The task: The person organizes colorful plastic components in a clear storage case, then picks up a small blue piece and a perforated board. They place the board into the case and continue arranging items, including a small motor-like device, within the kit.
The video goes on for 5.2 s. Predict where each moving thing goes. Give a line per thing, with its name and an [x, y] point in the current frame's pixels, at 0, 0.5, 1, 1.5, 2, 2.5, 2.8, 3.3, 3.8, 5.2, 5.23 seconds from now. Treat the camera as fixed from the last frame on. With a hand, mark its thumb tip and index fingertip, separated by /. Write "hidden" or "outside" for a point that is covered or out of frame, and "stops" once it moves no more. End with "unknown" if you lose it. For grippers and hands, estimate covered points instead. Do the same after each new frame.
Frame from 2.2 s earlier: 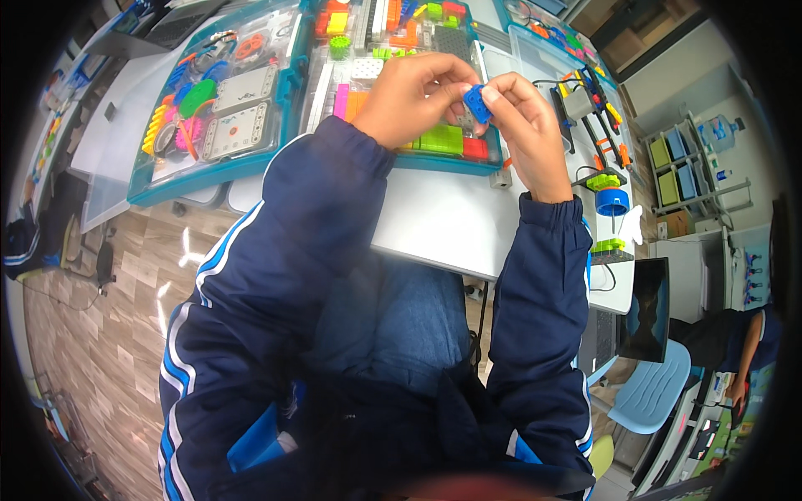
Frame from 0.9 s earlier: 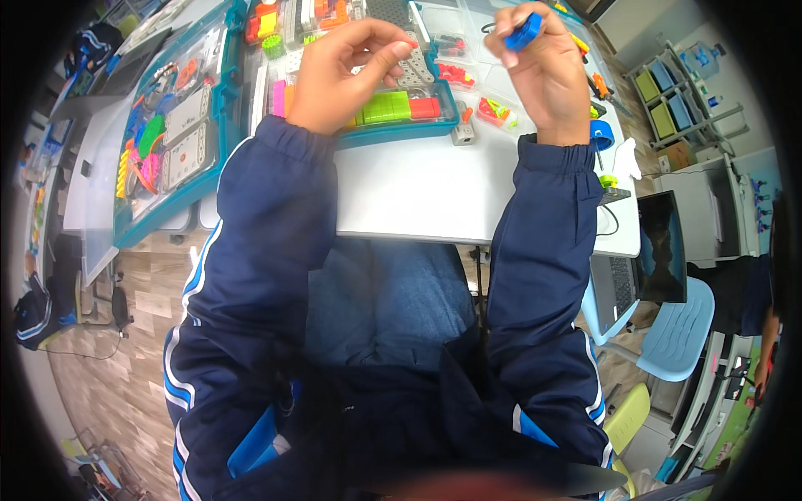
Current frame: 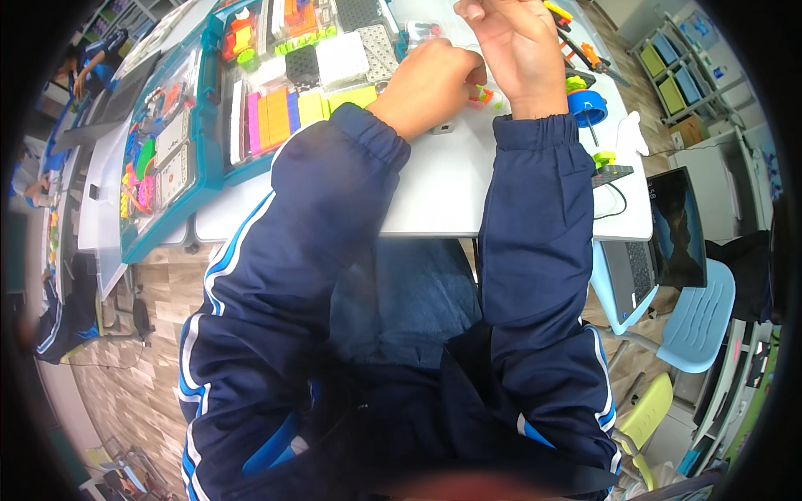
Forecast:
small blue plastic piece: outside outside outside outside [458, 2] [455, 5] [455, 8] [138, 97] [132, 128] [136, 136] [136, 136]
left hand: [469, 89]/[472, 83] [465, 48]/[465, 41] outside outside outside [167, 498]/outside outside [78, 375]/[101, 392] [123, 138]/[124, 133] [133, 138]/[133, 136] [132, 139]/[132, 137]
right hand: outside outside outside outside [470, 2]/outside [468, 5]/outside [467, 7]/[455, 2] [140, 83]/[143, 80] [133, 123]/[130, 117] [134, 139]/[133, 129] [133, 139]/[132, 129]

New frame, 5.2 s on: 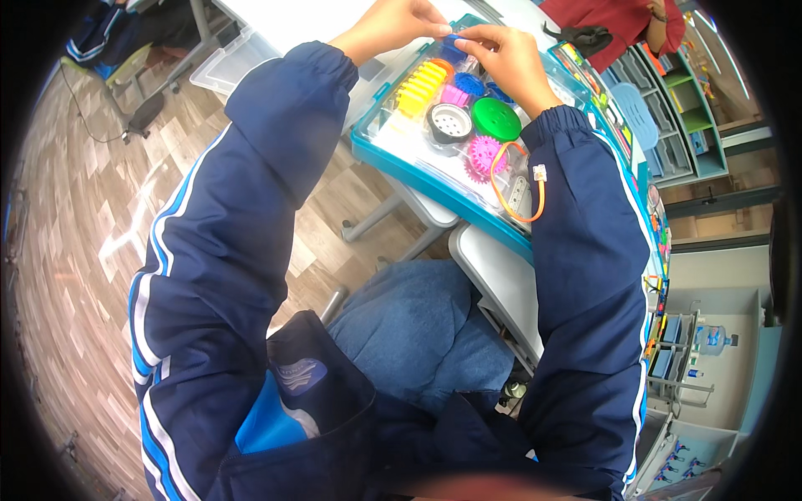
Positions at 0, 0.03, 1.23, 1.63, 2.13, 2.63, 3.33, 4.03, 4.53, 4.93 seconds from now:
left hand: [442, 33]/[434, 28] [441, 33]/[433, 27] [433, 44]/[432, 39] [441, 29]/[447, 23] [603, 353]/[607, 348] [615, 368]/[613, 361] [611, 352]/[625, 341] [603, 359]/[626, 335] [598, 382]/[622, 344] [607, 383]/[623, 345]
right hand: [457, 45]/[461, 35] [457, 45]/[461, 35] [460, 54]/[459, 47] [547, 72]/[536, 52] [604, 410]/[610, 400] [584, 413]/[589, 407] [586, 391]/[609, 399] [590, 390]/[608, 389] [601, 385]/[612, 382] [602, 383]/[615, 380]

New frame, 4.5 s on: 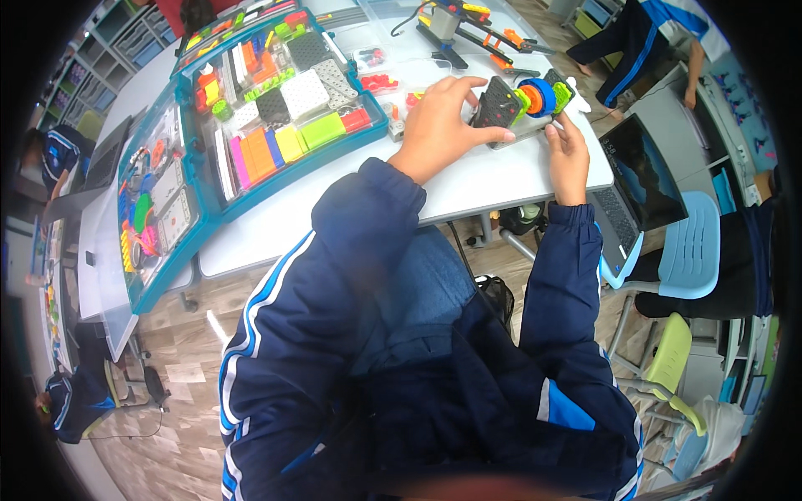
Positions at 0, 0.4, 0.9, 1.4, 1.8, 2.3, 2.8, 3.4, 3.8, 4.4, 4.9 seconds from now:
gray perforated plate: hidden hidden hidden hidden hidden [511, 147] [499, 148] [497, 148] [501, 156] [575, 161] [540, 155]
motor assembly with blue wheel and green blocks: [523, 106] [506, 106] [510, 114] [509, 105] [514, 116] [509, 106] [502, 113] stops
left hand: [508, 140]/[474, 83] [512, 129]/[468, 83] [512, 149]/[497, 105] [494, 141]/[479, 83] [493, 151]/[483, 88] [507, 129]/[483, 92] [509, 124]/[487, 108] [504, 126]/[489, 103] [504, 122]/[481, 98] [500, 120]/[472, 103] [497, 111]/[463, 109]
right hand: [546, 127]/[555, 110] [537, 127]/[546, 107] [548, 128]/[557, 114] [531, 132]/[544, 110] [513, 145]/[531, 96] [545, 120]/[558, 94] [510, 150]/[515, 144] [517, 149]/[513, 142] [517, 156]/[516, 150] [586, 152]/[576, 149] [538, 145]/[539, 138]

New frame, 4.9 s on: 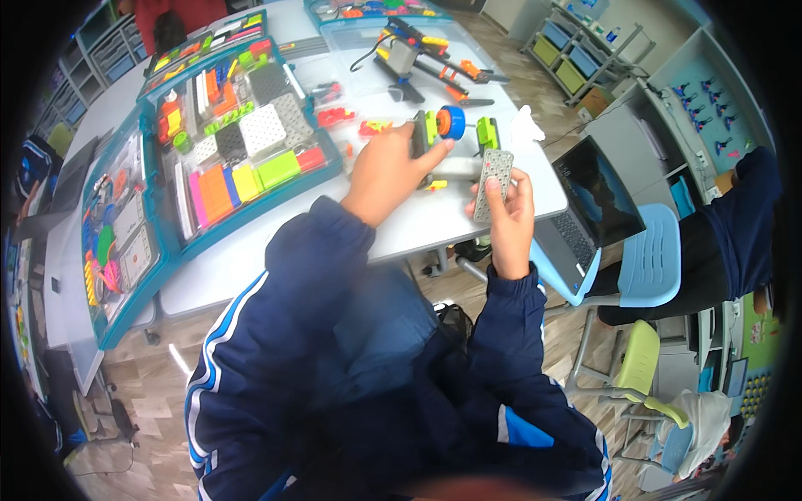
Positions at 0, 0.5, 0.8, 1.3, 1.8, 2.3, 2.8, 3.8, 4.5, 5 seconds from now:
gray perforated plate: [493, 187] [467, 156] [462, 151] [467, 151] [427, 100] [412, 104] [417, 102] [458, 82] [456, 70] [337, 63]
left hand: [450, 147]/[416, 144] [456, 145]/[446, 136] [458, 139]/[446, 124] [456, 139]/[452, 122] [405, 90]/[402, 83] [387, 94]/[386, 91] [393, 87]/[391, 84] [378, 107]/[373, 103] [379, 102]/[375, 102] [282, 111]/[287, 105]
right hand: [491, 177]/[492, 170] [462, 149]/[463, 138] [460, 146]/[463, 131] [464, 145]/[469, 133] [419, 96]/[418, 84] [401, 93]/[394, 86] [413, 86]/[399, 87] [470, 68]/[452, 71] [460, 77]/[451, 54] [339, 61]/[351, 44]

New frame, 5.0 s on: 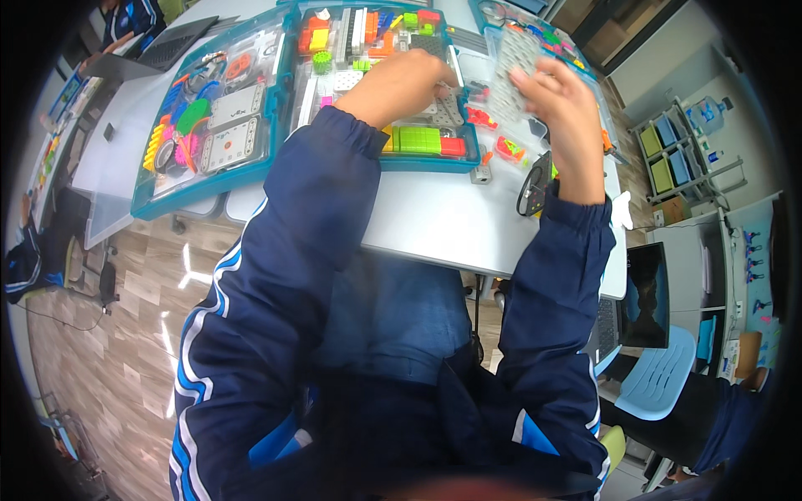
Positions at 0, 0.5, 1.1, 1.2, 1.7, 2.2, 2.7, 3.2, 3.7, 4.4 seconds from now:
gray perforated plate: [513, 75] [465, 87] [452, 94] [453, 91] [448, 88] [457, 89] [448, 89] [446, 89] [452, 88] [443, 92]
left hand: [436, 87]/[442, 84] [433, 102]/[440, 100] [434, 94]/[434, 91] [425, 91]/[431, 89] [418, 82]/[430, 70] [423, 86]/[427, 79] [428, 96]/[419, 90] [438, 102]/[418, 93] [437, 96]/[408, 92] [423, 63]/[412, 78]
right hand: [520, 77]/[529, 66] [466, 74]/[483, 64] [454, 82]/[469, 78] [453, 80]/[466, 77] [450, 78]/[460, 76] [467, 83]/[476, 74] [456, 82]/[463, 76] [454, 82]/[457, 85] [458, 77]/[471, 84] [451, 87]/[465, 92]

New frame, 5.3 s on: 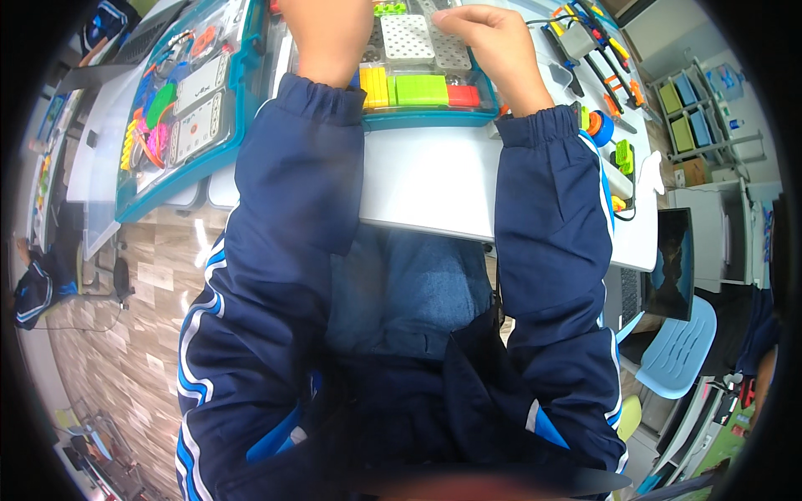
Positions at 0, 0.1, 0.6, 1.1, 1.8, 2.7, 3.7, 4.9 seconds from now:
gray perforated plate: [430, 13] [422, 12] [425, 11] outside outside [469, 2] hidden hidden
left hand: outside outside outside [405, 27]/[397, 16] [416, 43]/[414, 36] [408, 40]/[411, 33] [410, 44]/[410, 33] [580, 149]/[591, 138]
right hand: [439, 23]/[434, 25] [433, 27]/[430, 25] [438, 21]/[446, 12] outside outside [476, 6]/[481, 3] outside [568, 188]/[585, 174]

